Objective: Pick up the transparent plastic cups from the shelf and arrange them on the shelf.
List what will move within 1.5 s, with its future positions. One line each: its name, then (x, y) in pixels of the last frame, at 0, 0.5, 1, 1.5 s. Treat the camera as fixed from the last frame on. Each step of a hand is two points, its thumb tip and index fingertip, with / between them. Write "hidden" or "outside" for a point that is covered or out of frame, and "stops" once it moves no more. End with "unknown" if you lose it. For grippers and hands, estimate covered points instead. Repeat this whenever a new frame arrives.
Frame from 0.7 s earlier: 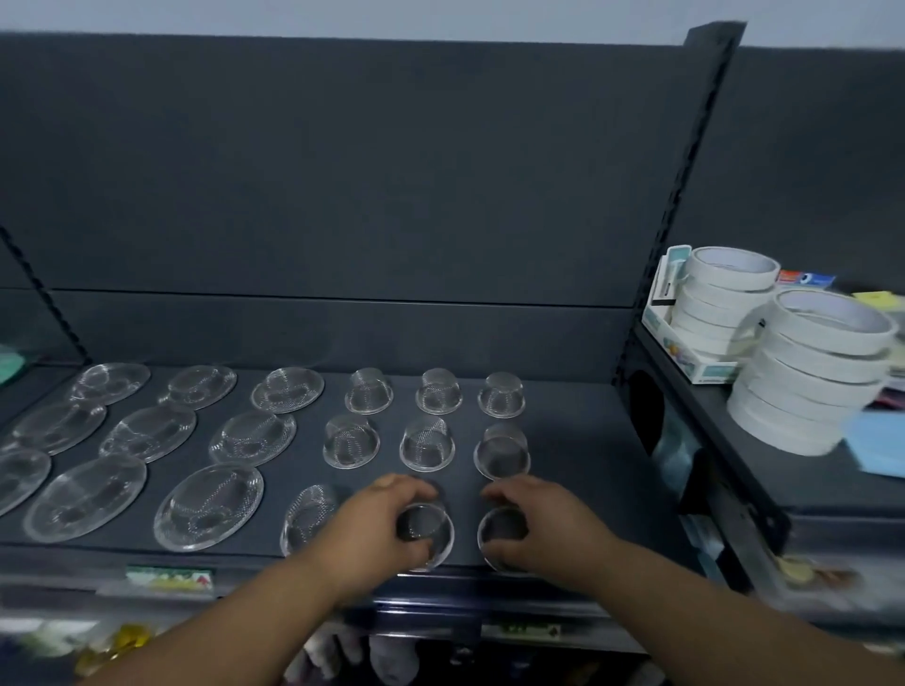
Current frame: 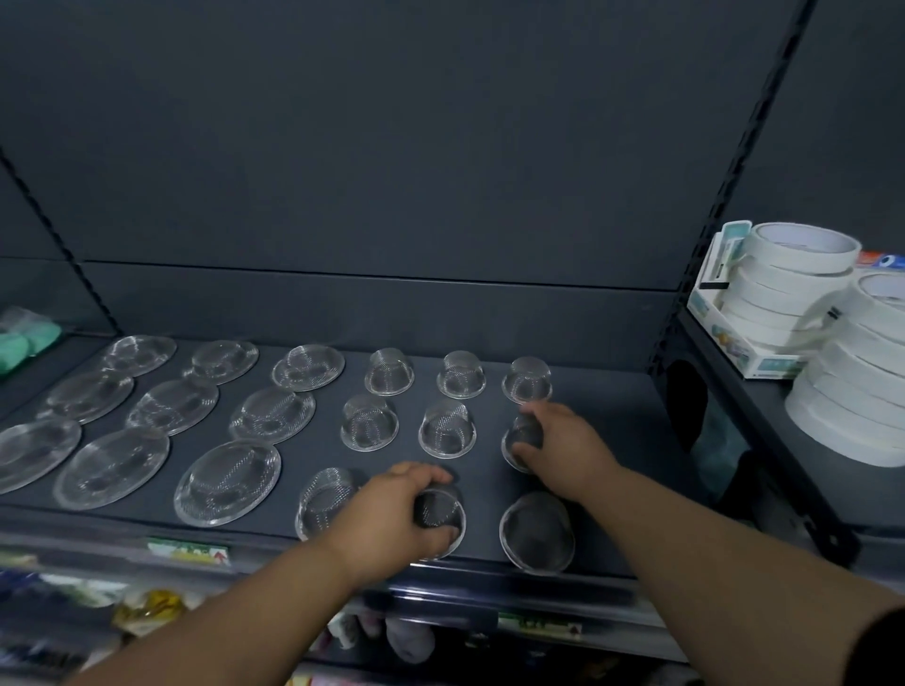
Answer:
transparent plastic cup: (436, 521) (435, 520) (431, 527) (399, 511)
transparent plastic cup: (537, 532) (537, 532) (532, 536) (481, 538)
left hand: (457, 530)/(456, 470) (455, 529)/(456, 463) (452, 536)/(444, 452) (160, 467)/(162, 425)
right hand: (516, 444)/(521, 404) (502, 465)/(522, 423) (501, 534)/(508, 463) (258, 495)/(283, 440)

